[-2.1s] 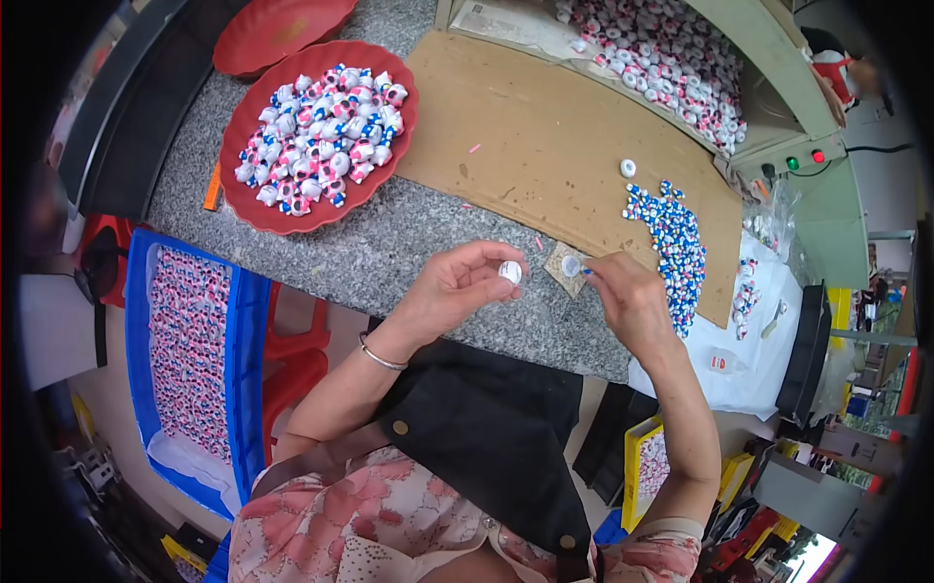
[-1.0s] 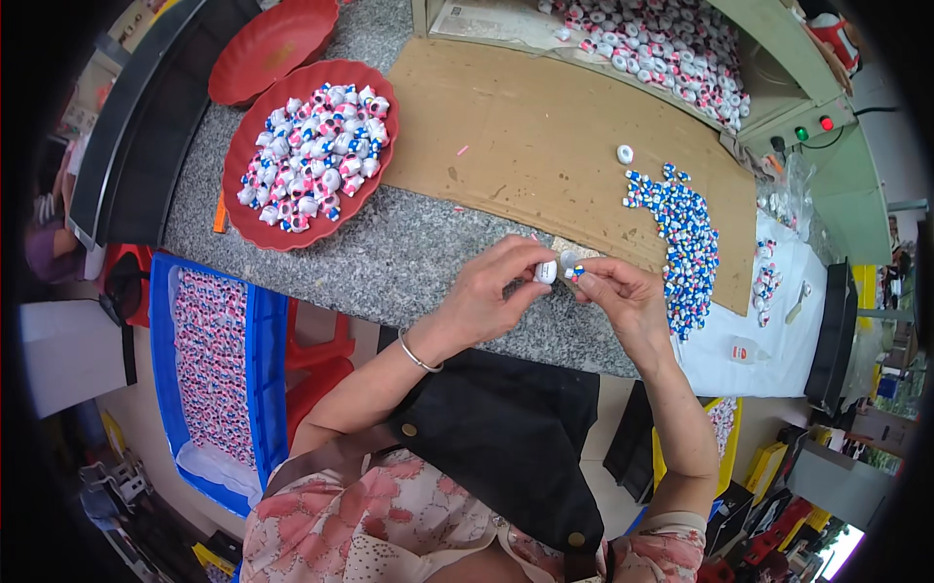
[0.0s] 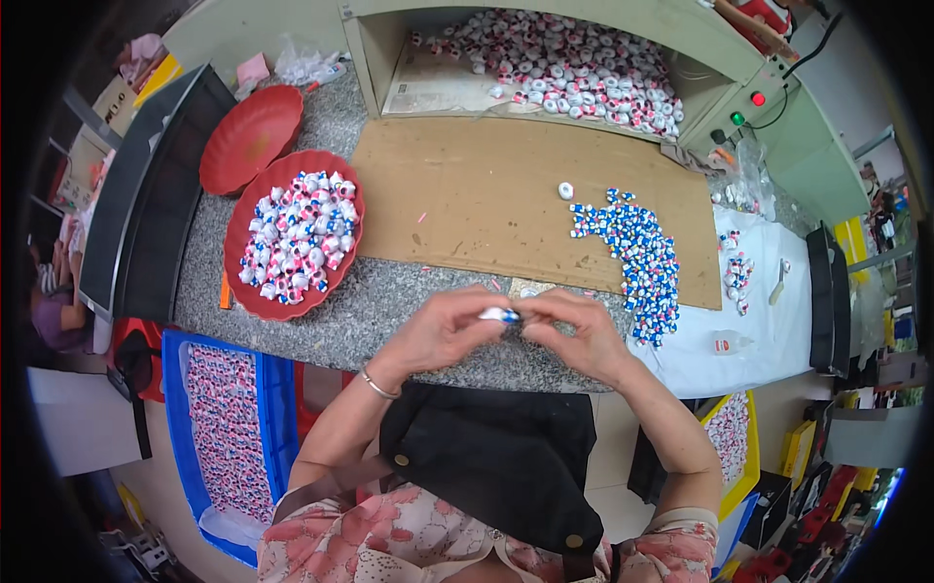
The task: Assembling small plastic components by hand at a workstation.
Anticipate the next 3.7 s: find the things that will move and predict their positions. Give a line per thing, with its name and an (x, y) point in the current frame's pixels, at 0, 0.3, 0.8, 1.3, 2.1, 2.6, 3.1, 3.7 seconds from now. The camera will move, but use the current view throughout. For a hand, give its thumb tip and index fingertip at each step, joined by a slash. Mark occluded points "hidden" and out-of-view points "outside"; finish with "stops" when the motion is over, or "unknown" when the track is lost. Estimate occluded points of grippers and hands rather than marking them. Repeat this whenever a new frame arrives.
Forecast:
white and pink toy head: (566, 191) (566, 191) (571, 195) (511, 250) (477, 318) (479, 316) (485, 303) (522, 322)
small blue and white toy body: hidden hidden hidden hidden (585, 248) (578, 271) (532, 290) (540, 320)
left hand: (497, 325)/(511, 307) (329, 226)/(332, 199) (552, 204)/(569, 195) (519, 268)/(524, 241) (473, 329)/(484, 304) (477, 329)/(485, 301) (488, 320)/(489, 292) (520, 335)/(530, 308)
right hand: (533, 331)/(522, 313) (586, 242)/(581, 228) (585, 260)/(584, 255) (595, 262)/(583, 256) (585, 249)/(587, 244) (583, 274)/(586, 269) (553, 301)/(540, 291) (543, 318)/(537, 314)

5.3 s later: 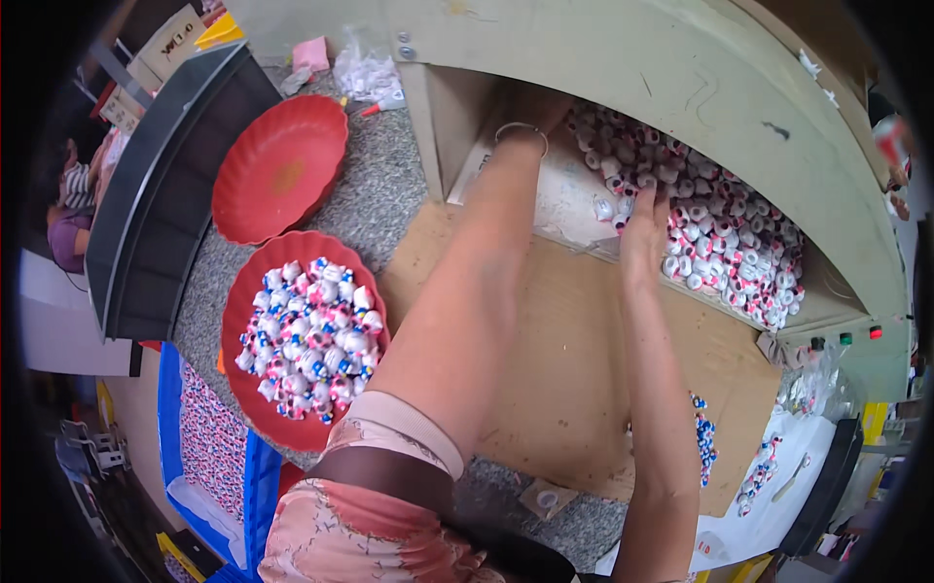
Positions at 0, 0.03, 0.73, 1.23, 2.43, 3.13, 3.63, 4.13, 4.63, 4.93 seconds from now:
bunch of white and pink toy heads: (606, 153) (607, 156) (589, 202) (575, 302) (591, 358) stops
white and pink toy head: hidden hidden hidden hidden hidden (532, 443) (503, 482) (484, 494) (505, 493) (522, 515)
small blue and white toy body: hidden hidden hidden hidden hidden (640, 445) (631, 463) (559, 482) (558, 496) (539, 515)
left hand: (564, 90)/(547, 73) (567, 86)/(550, 70) (610, 136)/(612, 126) (621, 240)/(615, 234) (569, 340)/(569, 306) (529, 455)/(544, 434) (493, 494)/(512, 465) (478, 509)/(492, 482) (501, 505)/(512, 487) (512, 519)/(528, 506)
right hand: (650, 182)/(657, 184) (653, 176)/(656, 178) (651, 167)/(641, 164) (636, 270)/(625, 257) (667, 391)/(669, 376) (640, 449)/(641, 437) (631, 468)/(635, 460) (576, 498)/(567, 486) (564, 505)/(563, 493) (544, 518)/(540, 507)

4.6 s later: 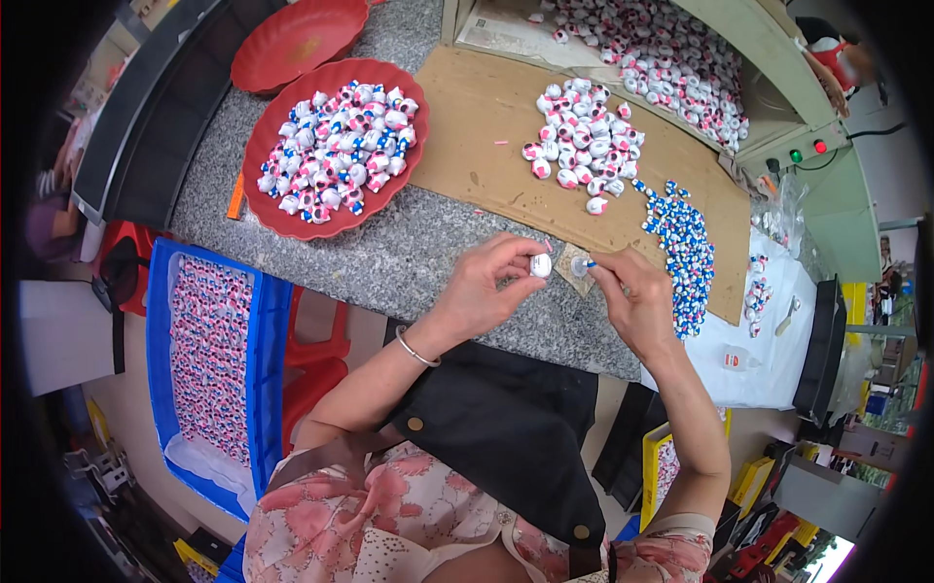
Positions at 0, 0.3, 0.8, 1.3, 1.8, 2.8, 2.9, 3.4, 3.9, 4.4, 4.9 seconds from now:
white and pink toy head: (540, 265) (562, 287) (564, 306) (566, 304) (566, 308) (572, 291) (575, 296) (573, 295) (572, 280) (571, 299) (575, 304)
small blue and white toy body: (590, 264) (577, 285) (577, 305) (582, 308) (578, 320) hidden hidden (582, 302) (575, 289) (578, 308) (576, 317)
left hand: (538, 284)/(546, 254) (552, 299)/(566, 272) (563, 306)/(581, 305) (563, 311)/(576, 293) (571, 316)/(568, 309) (574, 289)/(592, 287) (574, 286)/(594, 284) (571, 291)/(595, 288) (565, 267)/(585, 268) (573, 281)/(581, 299) (578, 286)/(590, 305)
right hand: (597, 273)/(593, 259) (584, 286)/(576, 278) (578, 312)/(577, 299) (574, 322)/(585, 306) (571, 333)/(589, 321) (581, 304)/(577, 300) (583, 305)/(579, 303) (574, 310)/(588, 301) (581, 287)/(574, 292) (561, 329)/(568, 274) (562, 332)/(568, 281)

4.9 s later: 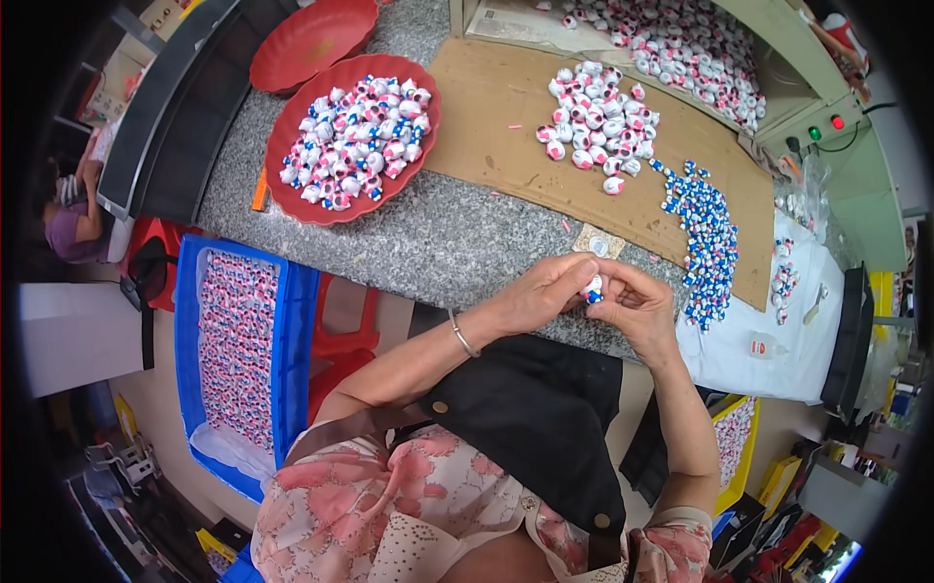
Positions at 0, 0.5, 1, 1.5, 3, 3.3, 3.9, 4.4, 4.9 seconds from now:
white and pink toy head: (593, 284) (594, 278) (599, 274) (593, 271) (596, 269) (603, 275) (611, 281) (611, 282) (599, 257)
small blue and white toy body: (594, 297) (593, 292) (604, 282) (599, 278) (592, 283) (601, 290) (606, 294) (606, 293) (600, 275)
left hand: (594, 264)/(609, 286) (593, 258)/(609, 279) (596, 257)/(596, 270) (599, 246)/(600, 267) (593, 248)/(605, 271) (602, 253)/(619, 276) (605, 267)/(626, 277) (606, 268)/(628, 276) (583, 243)/(618, 245)
right hand: (581, 314)/(586, 261) (584, 304)/(591, 254) (595, 294)/(605, 279) (592, 288)/(606, 281) (582, 302)/(597, 248) (583, 305)/(602, 248) (588, 307)/(604, 256) (588, 308)/(604, 257) (591, 285)/(611, 243)

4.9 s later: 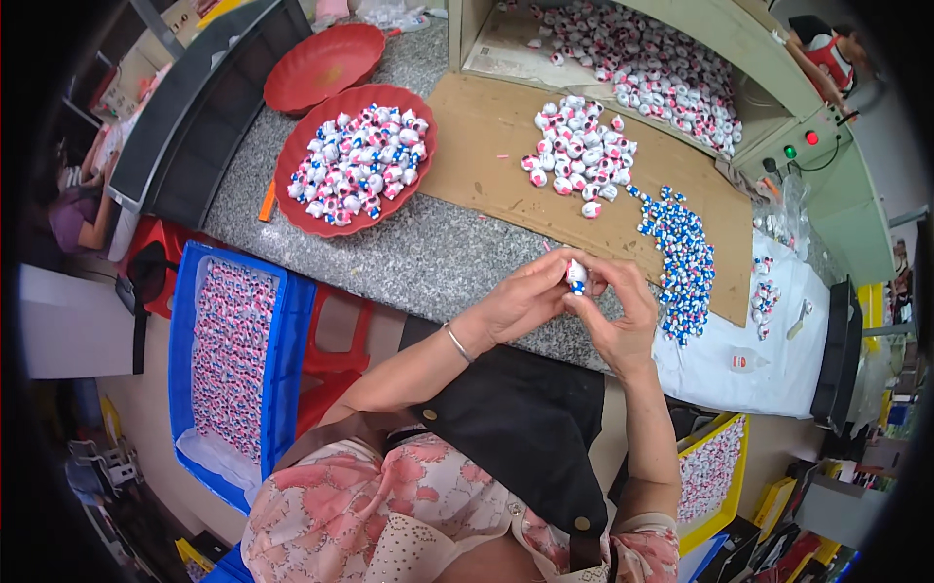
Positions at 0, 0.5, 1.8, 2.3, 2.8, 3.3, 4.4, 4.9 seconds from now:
white and pink toy head: (575, 273) (572, 273) (559, 298) (565, 309) (561, 284) (553, 285) hidden hidden
left hand: (560, 259)/(594, 262) (559, 271)/(583, 257) (552, 308)/(574, 289) (555, 318)/(576, 291) (553, 299)/(573, 268) (546, 265)/(559, 280) (393, 165)/(404, 152) unknown
right hand: (568, 299)/(585, 258) (570, 293)/(593, 282) (562, 311)/(575, 304) (570, 308)/(570, 317) (580, 298)/(569, 310) (564, 297)/(563, 272) (716, 298)/(712, 276) unknown

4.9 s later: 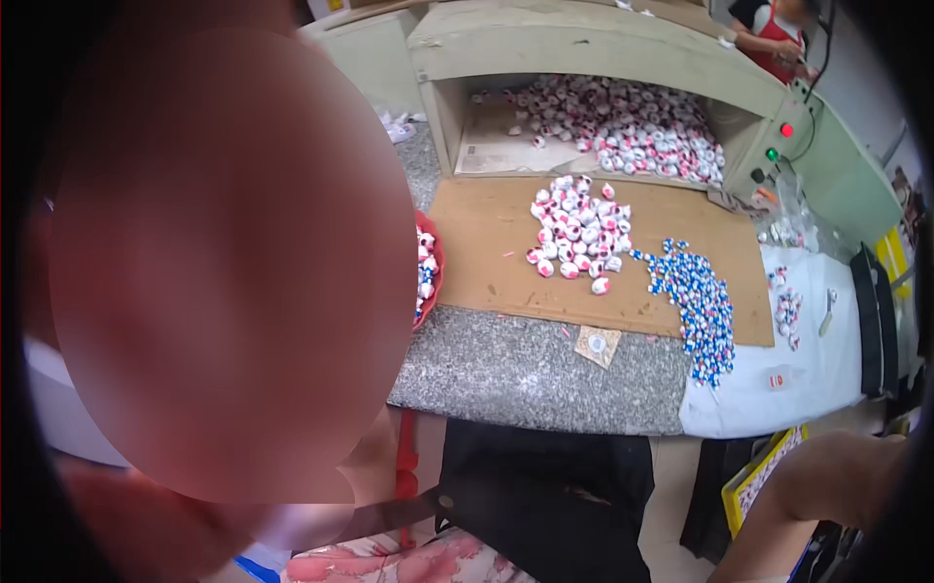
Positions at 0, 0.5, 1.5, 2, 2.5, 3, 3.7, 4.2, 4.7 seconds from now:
white and pink toy head: hidden hidden (548, 268) (548, 310) (556, 355) (557, 360) (574, 355) (591, 374) (511, 327)
small blue and white toy body: hidden hidden (655, 304) (652, 320) (651, 314) (604, 341) (598, 349) (599, 373) (521, 327)

